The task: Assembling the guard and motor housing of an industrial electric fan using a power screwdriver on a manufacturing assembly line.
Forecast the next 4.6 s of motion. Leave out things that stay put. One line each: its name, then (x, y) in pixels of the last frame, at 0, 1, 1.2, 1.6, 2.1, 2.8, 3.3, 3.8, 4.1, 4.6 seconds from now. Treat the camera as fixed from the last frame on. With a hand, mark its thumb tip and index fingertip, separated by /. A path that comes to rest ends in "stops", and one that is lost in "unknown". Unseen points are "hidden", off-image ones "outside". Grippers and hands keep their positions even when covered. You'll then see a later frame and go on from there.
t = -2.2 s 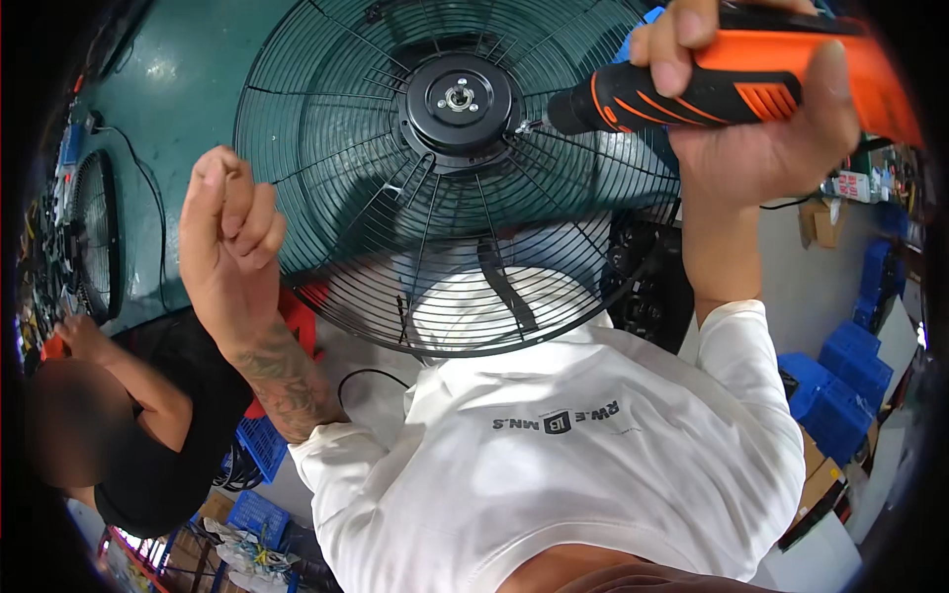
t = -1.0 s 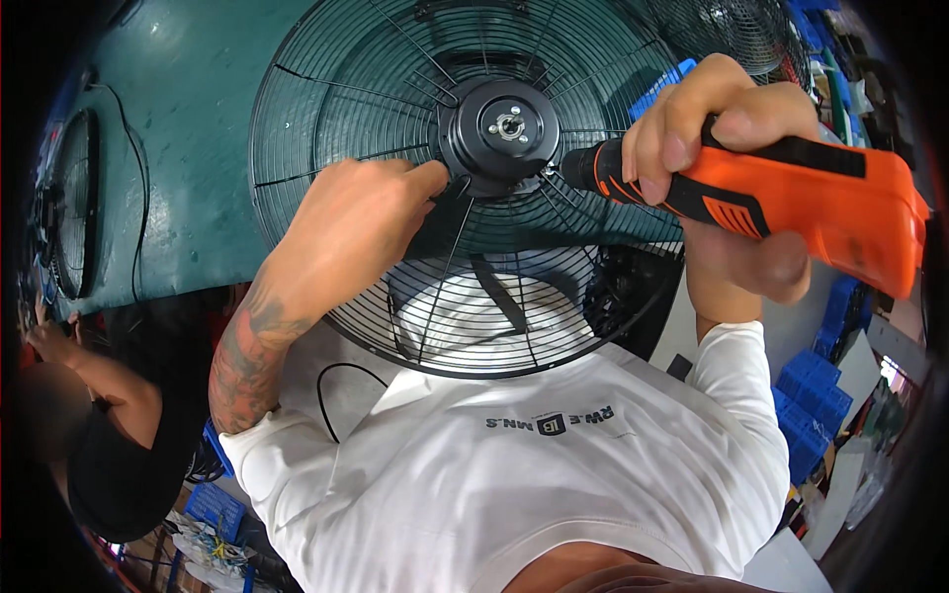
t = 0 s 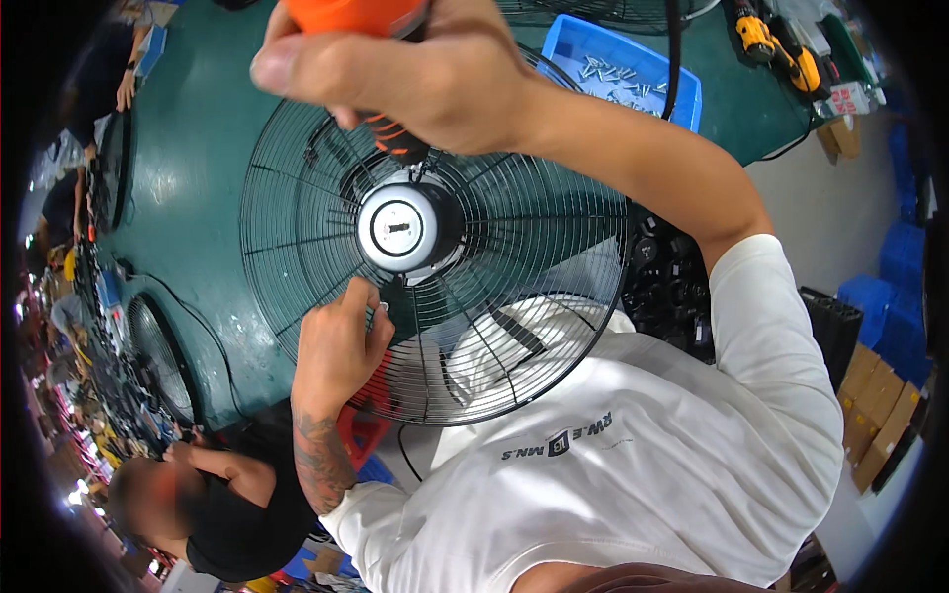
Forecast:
orange and black power screwdriver: (371, 44) (322, 111) (334, 157) (348, 140) (353, 85) (319, 154) (317, 140) (269, 309) (308, 379) (287, 393)
small silver screw: hidden hidden hidden hidden (340, 287) (343, 274) (334, 264) (421, 264) (445, 274) (452, 271)
left hand: (380, 313)/(371, 303) (385, 307)/(373, 296) (388, 312)/(379, 297) (385, 309)/(377, 298) (304, 320)/(299, 312) (274, 319)/(285, 301) (267, 306)/(282, 286) (343, 322)/(329, 321) (373, 336)/(356, 330) (378, 336)/(353, 331)
right hand: (271, 97)/(292, 63) (253, 156)/(254, 117) (264, 147)/(273, 123) (278, 135)/(287, 104) (303, 160)/(310, 109) (313, 169)/(305, 129) (307, 145)/(291, 113) unknown

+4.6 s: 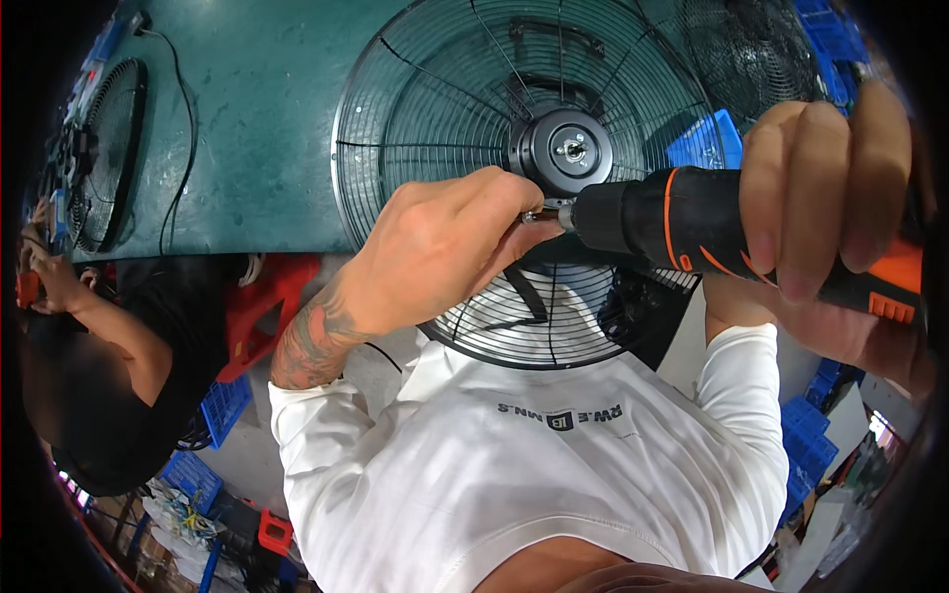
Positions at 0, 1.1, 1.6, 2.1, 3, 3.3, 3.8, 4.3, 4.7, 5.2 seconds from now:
orange and black power screwdriver: (741, 225) (645, 22) (633, 16) (619, 28) (776, 86) (772, 237) (757, 300) (739, 300) (708, 187) (622, 183)
black fan motor housing: (566, 153) (572, 166) (575, 169) (577, 172) (560, 150) stops
small silver screw: (529, 216) (529, 112) stops
small silver screw: hidden hidden hidden hidden hidden (508, 216) (538, 249) (539, 253) (537, 181) (528, 185)
left hand: (525, 227)/(527, 206) (360, 136)/(357, 108) (361, 132)/(361, 102) (361, 136)/(361, 101) (360, 136)/(409, 155) (550, 189)/(523, 251) (577, 276)/(579, 257) (565, 276)/(561, 260) (287, 168)/(308, 147) (273, 180)/(285, 148)
right hand: (858, 417)/(911, 284) outside (724, 18)/outside (732, 30)/(590, 2) unknown

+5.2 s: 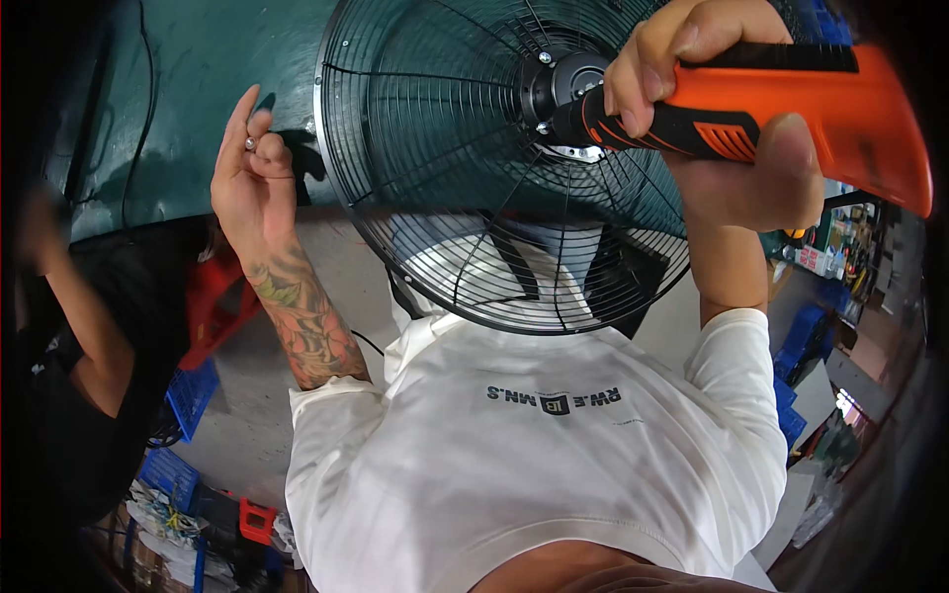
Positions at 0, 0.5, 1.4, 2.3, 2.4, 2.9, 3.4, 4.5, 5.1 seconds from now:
orange and black power screwdriver: (734, 116) (726, 129) (778, 256) (785, 155) (777, 146) (765, 153) (781, 163) (763, 35) (742, 22)
black wire fan guard: (534, 119) (534, 119) (534, 119) (516, 116) (515, 119) (515, 130) (523, 124) (473, 125) (483, 118)
black fan motor housing: (572, 96) (572, 96) (572, 96) (546, 95) (545, 97) (558, 105) (559, 103) (490, 103) (505, 101)
small silver screw: (249, 144) (330, 150) (541, 194) (622, 140) (616, 140) (613, 137) (620, 145) (642, 155) (642, 155)
left hand: (235, 126)/(252, 91) (218, 134)/(240, 114) (583, 229)/(593, 208) (313, 76)/(258, 52) (320, 76)/(271, 53) (329, 82)/(335, 51) (334, 65)/(341, 39) (316, 55)/(322, 31) (315, 57)/(318, 37)
right hand: (848, 242)/(707, 58) (818, 245)/(683, 80) (864, 424)/(897, 336) (865, 222)/(807, 114) (856, 199)/(791, 100) (847, 239)/(771, 106) (860, 271)/(782, 121) (823, 82)/(779, 45) (771, 36)/(718, 23)

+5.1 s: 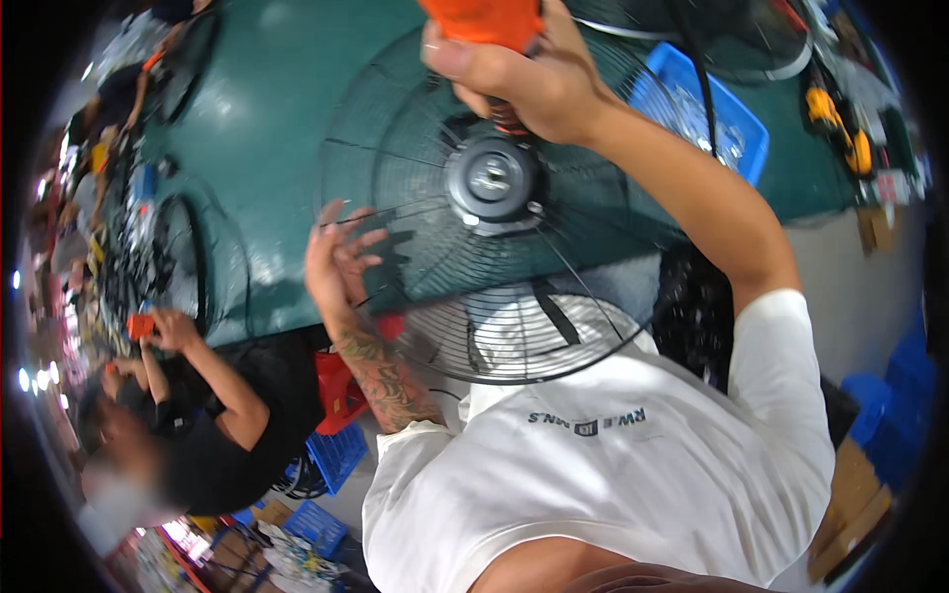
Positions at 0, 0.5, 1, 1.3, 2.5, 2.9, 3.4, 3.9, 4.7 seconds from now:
orange and black power screwdriver: (489, 37) outside (868, 266) (840, 266) (793, 152) stops
black wire fan guard: (497, 196) (485, 185) (290, 115) (230, 91) (217, 99) stops
black fan motor housing: (494, 181) (473, 179) (266, 114) (211, 102) hidden hidden (211, 100) stops
left hand: (324, 225)/(329, 202) (365, 293)/(375, 258) (255, 209)/(253, 200) (218, 127)/(236, 113) (620, 279)/(647, 232) (601, 260)/(622, 201) (603, 271)/(624, 206) (649, 272)/(644, 202) (561, 238)/(469, 184)

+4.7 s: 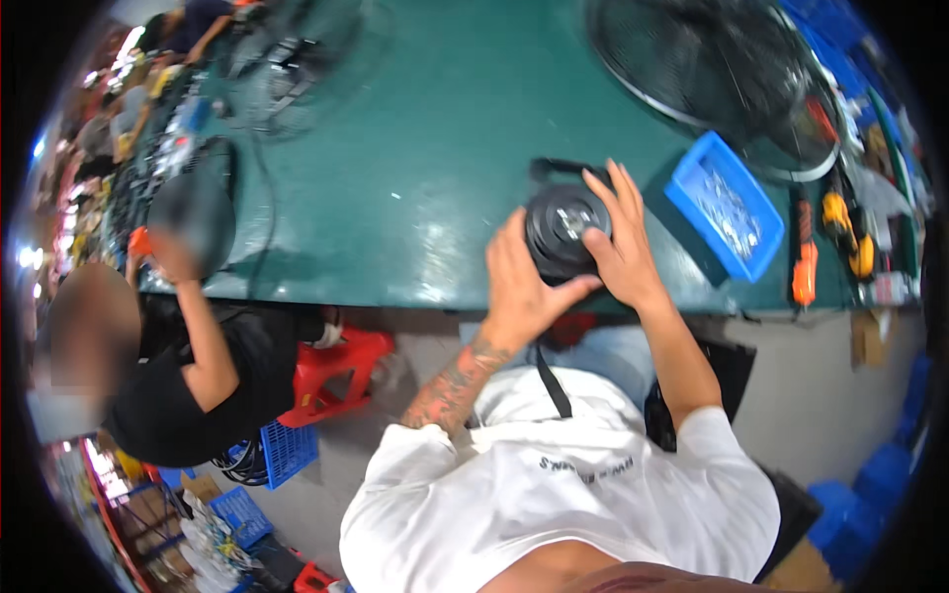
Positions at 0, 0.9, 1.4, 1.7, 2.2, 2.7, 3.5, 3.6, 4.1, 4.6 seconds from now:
black fan motor housing: (566, 230) (568, 227) (566, 227) (563, 228) (557, 209) (560, 209) (547, 213) stops
black wire fan guard: (697, 52) (697, 52) (697, 52) (697, 52) (697, 52) (672, 36) outside (456, 3) (556, 195) (542, 218)
left hand: (589, 283)/(523, 211) (564, 292)/(520, 215) (565, 291)/(519, 217) (563, 292)/(516, 221) (563, 272)/(498, 207) (563, 270)/(507, 210) (513, 231)/(430, 169) (360, 190)/(361, 128) (360, 250)/(398, 200) (377, 264)/(408, 221)
right hand: (580, 233)/(595, 176) (562, 272)/(574, 186) (559, 275)/(574, 186) (555, 272)/(571, 182) (788, 117)/(781, 127) (778, 70)/(770, 79) (589, 37)/(612, 27) (561, 130)/(575, 117) (780, 200)/(764, 163) (706, 222)/(711, 181)

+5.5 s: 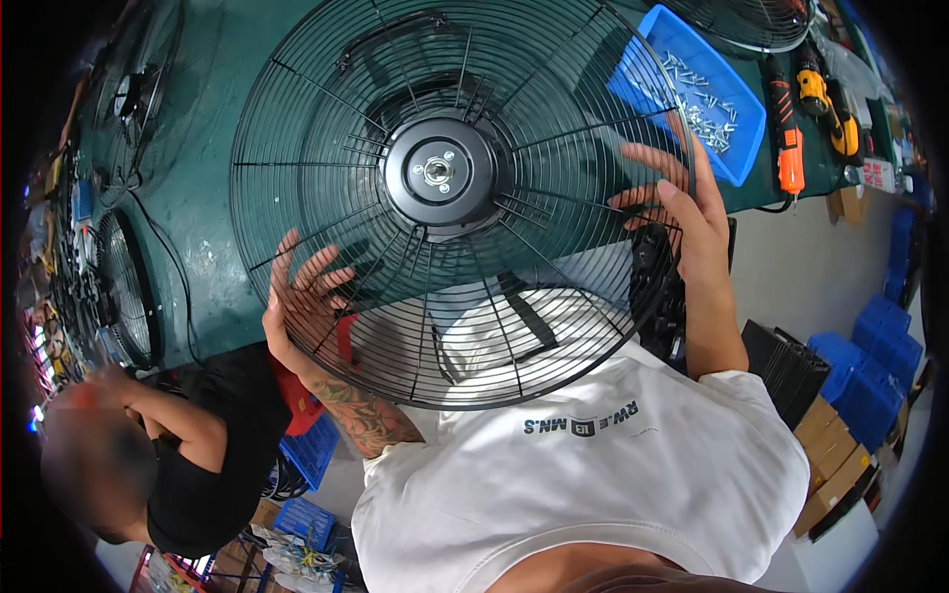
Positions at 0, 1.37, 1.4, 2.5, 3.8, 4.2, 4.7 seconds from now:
orange and black power screwdriver: (786, 133) (786, 133) (786, 133) (831, 146) (847, 406) (790, 450) (767, 173)
left hand: (269, 293)/(293, 236) (677, 133)/(691, 131) (672, 134)/(684, 132) (725, 92)/(717, 106) (607, 303)/(611, 286) (559, 295)/(553, 278) (518, 241)/(478, 211)
right hand: (667, 183)/(674, 120) (816, 165)/(787, 154) (816, 167)/(788, 155) (856, 178)/(846, 168) unknown

